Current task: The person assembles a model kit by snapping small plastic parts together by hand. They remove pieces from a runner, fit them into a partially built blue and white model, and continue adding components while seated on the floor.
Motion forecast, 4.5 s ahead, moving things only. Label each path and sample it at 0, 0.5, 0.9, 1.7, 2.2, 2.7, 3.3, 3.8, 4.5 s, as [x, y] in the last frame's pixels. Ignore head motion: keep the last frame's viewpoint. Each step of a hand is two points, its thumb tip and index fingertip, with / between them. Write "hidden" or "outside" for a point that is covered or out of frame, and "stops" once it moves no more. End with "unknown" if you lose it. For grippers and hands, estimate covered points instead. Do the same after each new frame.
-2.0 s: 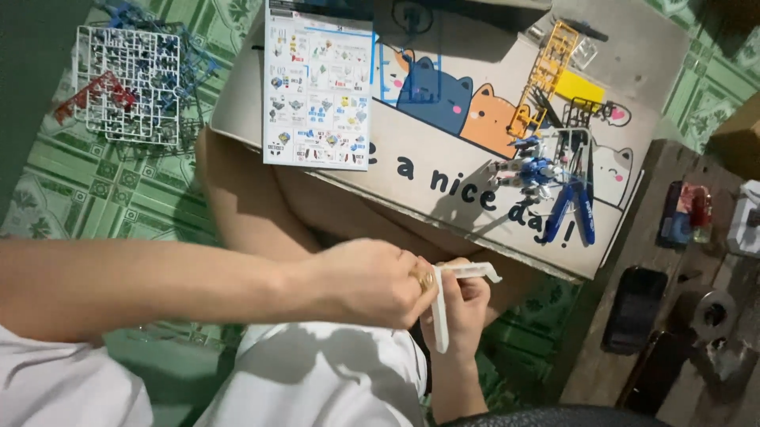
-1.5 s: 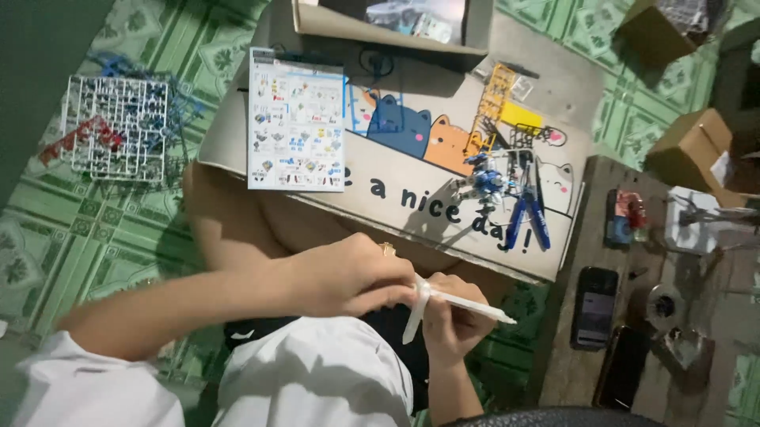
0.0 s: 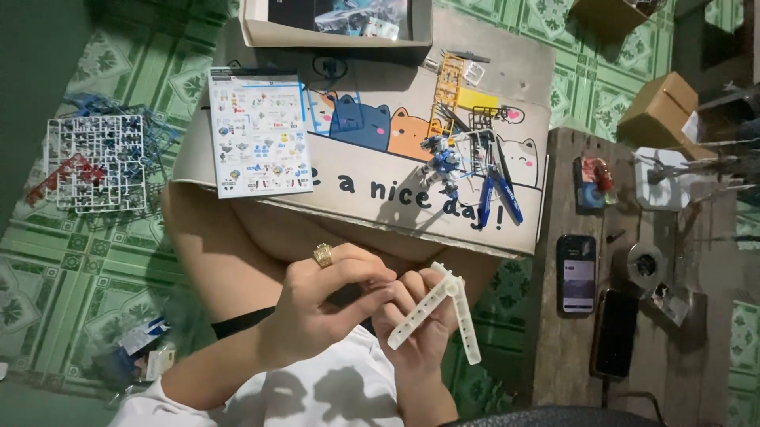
white V-shaped plastic stand: [446, 304] [442, 308] [421, 308] [423, 305] [425, 305] [422, 297] [417, 292] [403, 286] [410, 290]
left hand: [389, 297]/[388, 279] [363, 291]/[385, 274] [386, 288]/[412, 274] [378, 314]/[394, 286] [379, 314]/[383, 289] [382, 312]/[376, 291] [375, 313]/[380, 294] [379, 296]/[383, 265] [388, 297]/[400, 275]
right hand: [450, 281]/[445, 293] [443, 294]/[435, 291] [432, 296]/[417, 320] [442, 288]/[425, 319] [439, 290]/[422, 314] [441, 286]/[422, 298] [437, 280]/[421, 285] [399, 292]/[401, 278] [419, 303]/[414, 290]

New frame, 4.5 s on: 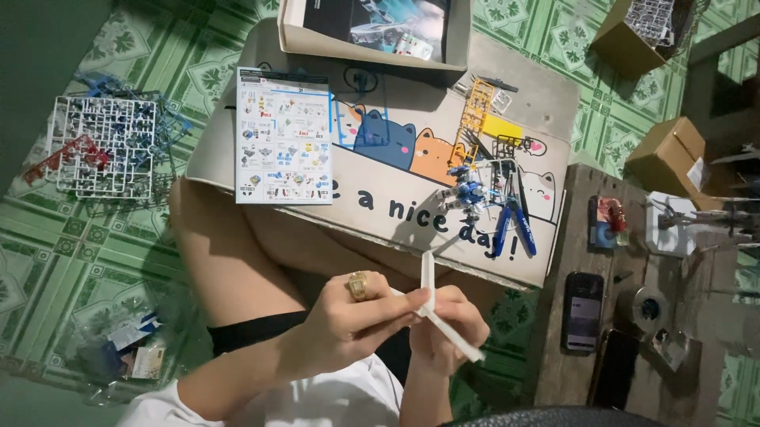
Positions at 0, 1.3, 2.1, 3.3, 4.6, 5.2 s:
white V-shaped plastic stand: [432, 312] [431, 315] [426, 317] [399, 194] [368, 200] [368, 200]
blue and white robot model: [465, 192] [465, 192] [465, 192] [465, 192] [465, 192] [480, 184]
left hand: [411, 317]/[428, 297] [388, 316]/[417, 300] [403, 329]/[415, 317] [375, 191]/[380, 185] [354, 178]/[357, 170] [366, 186]/[367, 167]
right hand: [437, 324]/[434, 311] [446, 318]/[442, 309] [437, 329]/[437, 322] [392, 190]/[392, 189] [407, 244]/[416, 225] [473, 202]/[495, 172]

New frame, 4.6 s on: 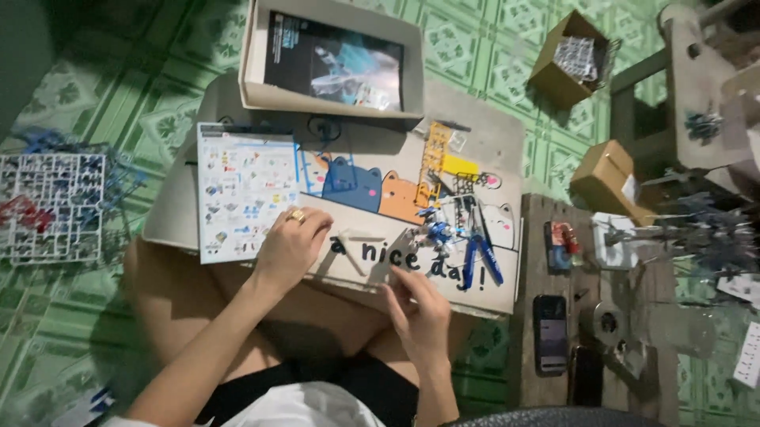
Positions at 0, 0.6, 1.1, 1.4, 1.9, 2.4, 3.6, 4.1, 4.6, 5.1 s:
blue and white robot model: [438, 230] [446, 229] [449, 244] [448, 252] [448, 235] [440, 234] [408, 227] [391, 218] [381, 211] [384, 211]
left hand: [326, 229]/[329, 221] [337, 236]/[337, 217] [359, 244]/[362, 232] [359, 241]/[362, 235] [373, 246]/[371, 246] [396, 246]/[393, 240] [356, 237]/[351, 215] [363, 229]/[363, 226] stops
right hand: [384, 290]/[391, 271] [439, 244]/[456, 217] [458, 249]/[472, 225] [468, 251]/[467, 225] [452, 240]/[480, 222] [453, 245]/[479, 230] [405, 237]/[439, 222] [401, 224]/[428, 216] [399, 222]/[412, 206] [405, 225]/[413, 206]

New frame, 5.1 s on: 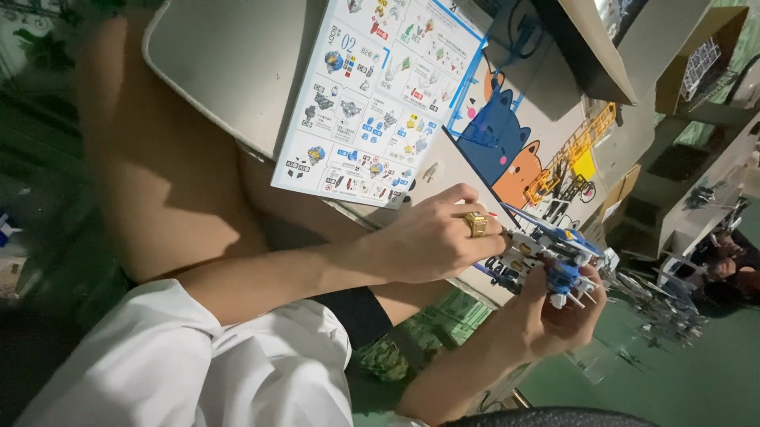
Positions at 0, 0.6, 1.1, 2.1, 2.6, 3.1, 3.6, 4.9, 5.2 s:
blue and white robot model: [549, 263] [546, 258] [547, 260] [548, 263] [545, 263] [544, 260] [550, 270] [528, 267] [522, 271]
left hand: [485, 246]/[493, 241] [478, 246]/[485, 240] [485, 240]/[486, 238] [479, 239]/[483, 238] [478, 251]/[488, 248] [483, 248]/[488, 246] [489, 252]/[503, 247] [464, 232]/[478, 228] [471, 218]/[480, 213]
right hand: [537, 271]/[576, 270] [534, 269]/[573, 261] [536, 269]/[579, 270] [534, 270]/[573, 268] [530, 275]/[567, 271] [531, 265]/[569, 261] [547, 279]/[591, 266] [519, 281]/[551, 265] [525, 285]/[561, 257]

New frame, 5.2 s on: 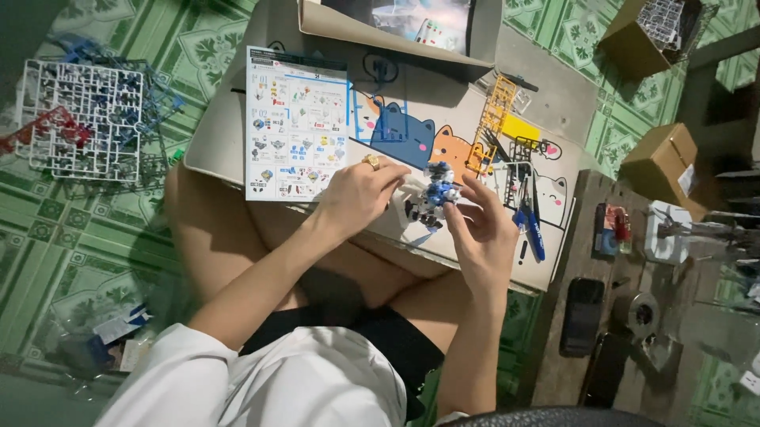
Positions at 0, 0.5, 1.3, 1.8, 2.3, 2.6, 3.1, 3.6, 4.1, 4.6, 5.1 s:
white V-shaped plastic stand: [411, 186] [417, 184] [441, 163] [443, 163] [443, 156] [443, 156] [443, 156] [443, 156] [415, 126] [360, 130] [373, 153]
blue and white robot model: [436, 196] [447, 194] [495, 187] [490, 178] [485, 162] [491, 148] [482, 126] [475, 131] stops
small white connector piece: hidden hidden hidden hidden hidden hidden hidden [387, 176] [361, 178] [324, 169] [337, 165]
left hand: [397, 180]/[406, 176] [397, 169]/[403, 164] [412, 137]/[421, 134] [408, 135]/[411, 138] [398, 136]/[408, 120] [366, 154]/[369, 139] [359, 176]/[363, 158] [379, 184]/[382, 165] [358, 184]/[365, 164] [318, 176]/[326, 159] [333, 171]/[341, 157]
right hand: [446, 206]/[465, 176] [470, 196]/[473, 185] [514, 192]/[518, 184] [512, 184]/[516, 175] [504, 168]/[507, 159] [535, 152]/[532, 145] [516, 157]/[510, 146] [481, 189]/[490, 174] [402, 130]/[412, 113] [383, 118]/[381, 132] [392, 147]/[393, 154]

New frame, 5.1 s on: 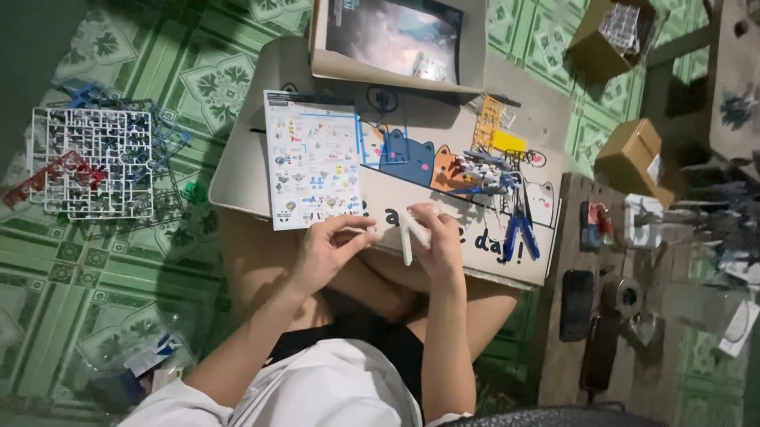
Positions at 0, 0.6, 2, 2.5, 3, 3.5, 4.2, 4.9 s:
white V-shaped plastic stand: [410, 228] [464, 287] [488, 279] [472, 270] [470, 269] [479, 274] [682, 227] [759, 204]
small white connector piece: [373, 232] [454, 274] hidden hidden hidden [432, 260] [665, 204] hidden
left hand: [370, 238]/[375, 224] [450, 279]/[456, 273] [447, 270]/[450, 262] [399, 248]/[408, 224] [414, 249]/[407, 227] [423, 262]/[441, 238] [641, 218]/[688, 195] [628, 186]/[674, 167]
right hand: [416, 207]/[417, 212] [445, 266]/[440, 272] [451, 267]/[432, 275] [451, 262]/[432, 259] [448, 258]/[435, 263] [465, 259]/[447, 260] [619, 190]/[601, 173] [646, 161]/[610, 160]

